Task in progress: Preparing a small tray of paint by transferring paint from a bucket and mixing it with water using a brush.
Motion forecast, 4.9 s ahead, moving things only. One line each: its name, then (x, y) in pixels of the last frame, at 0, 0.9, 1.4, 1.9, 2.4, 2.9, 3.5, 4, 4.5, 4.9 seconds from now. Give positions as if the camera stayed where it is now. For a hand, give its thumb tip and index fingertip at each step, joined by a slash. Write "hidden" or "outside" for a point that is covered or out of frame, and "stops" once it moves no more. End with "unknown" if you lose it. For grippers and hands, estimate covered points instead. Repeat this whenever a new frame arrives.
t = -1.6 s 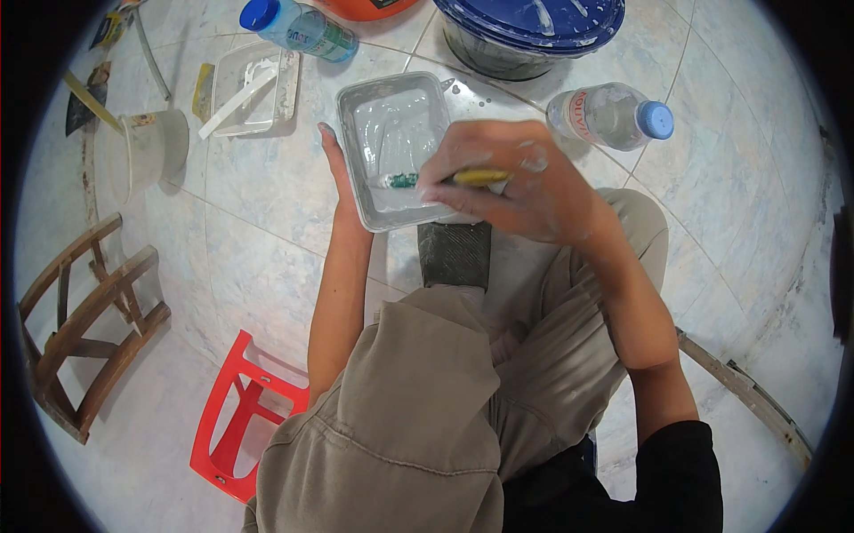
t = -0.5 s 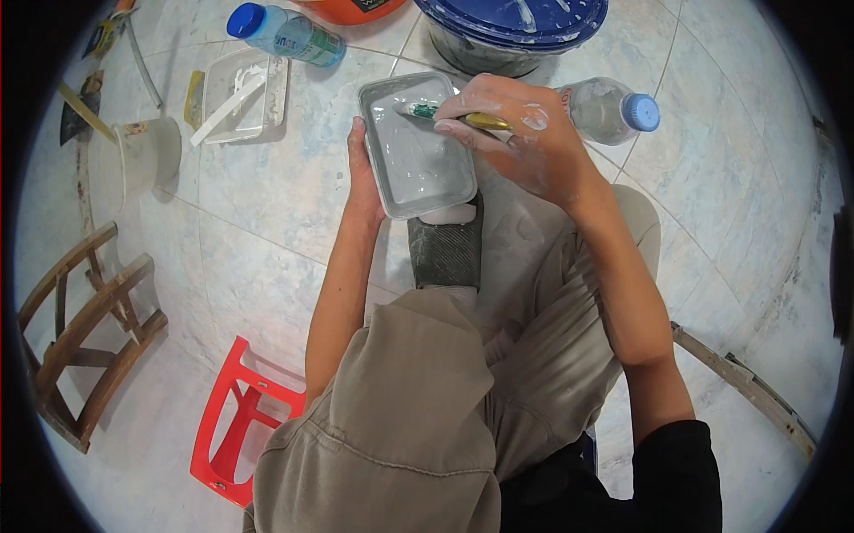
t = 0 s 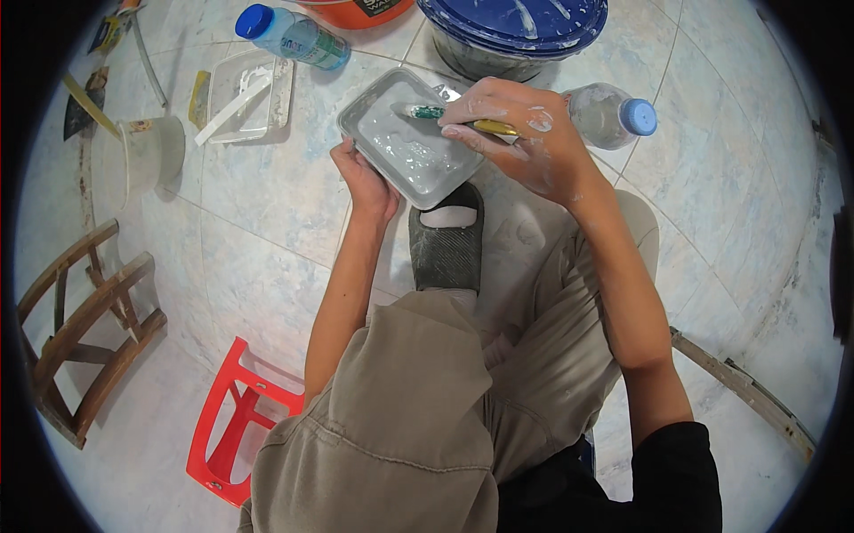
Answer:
small rectangular plastic tray of grey paint: (411, 137) (448, 138) stops
paintbrush with green and yellow handle: (459, 121) (480, 131) (504, 138) (486, 143) (457, 161) (456, 172) (483, 141) (476, 143) (499, 139) (513, 131)
left hand: (342, 135)/(381, 114) (388, 147)/(392, 156) (393, 151)/(391, 137) stops
right hand: (456, 132)/(451, 118) (486, 152)/(473, 134) (509, 150)/(498, 139) (493, 154)/(484, 149) (467, 177)/(456, 173) (469, 191)/(456, 189) (484, 150)/(487, 133) (475, 140)/(483, 135) (497, 138)/(508, 131) (510, 134)/(519, 124)

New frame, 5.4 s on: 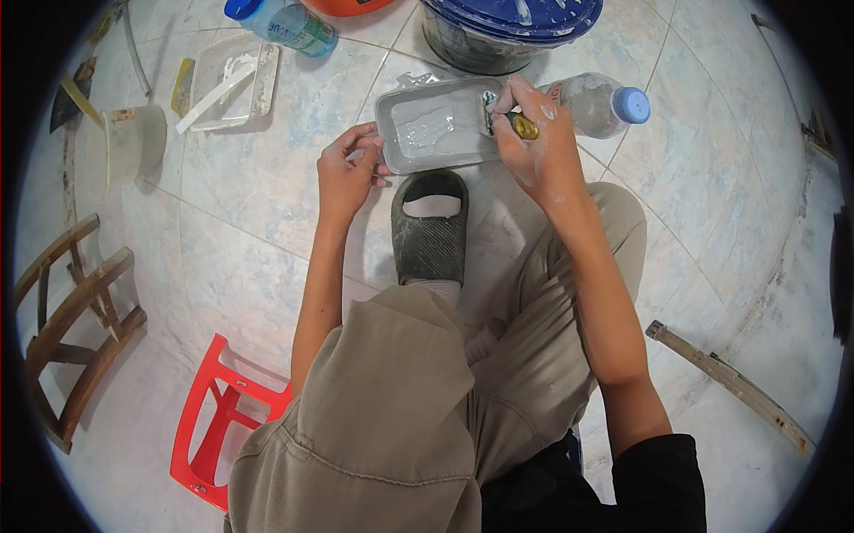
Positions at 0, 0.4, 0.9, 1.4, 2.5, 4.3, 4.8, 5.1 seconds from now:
paintbrush with green and yellow handle: (506, 119) (505, 121) (497, 132) (481, 133) (434, 164) (484, 128) (457, 131) (445, 131)
right hand: (501, 121)/(510, 109) (506, 127)/(513, 114) (502, 145)/(496, 117) (482, 143)/(483, 131) (440, 197)/(426, 168) (477, 120)/(483, 121) (449, 137)/(444, 128) (446, 145)/(430, 128)

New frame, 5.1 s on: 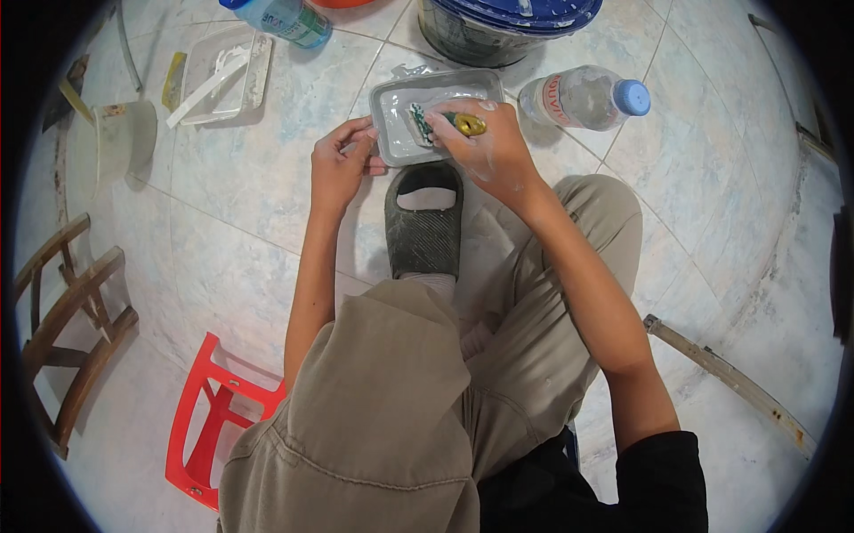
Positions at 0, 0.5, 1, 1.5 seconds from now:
right hand: (443, 137)/(427, 119) (432, 139)/(422, 127) (428, 139)/(419, 128) (424, 136)/(419, 125)

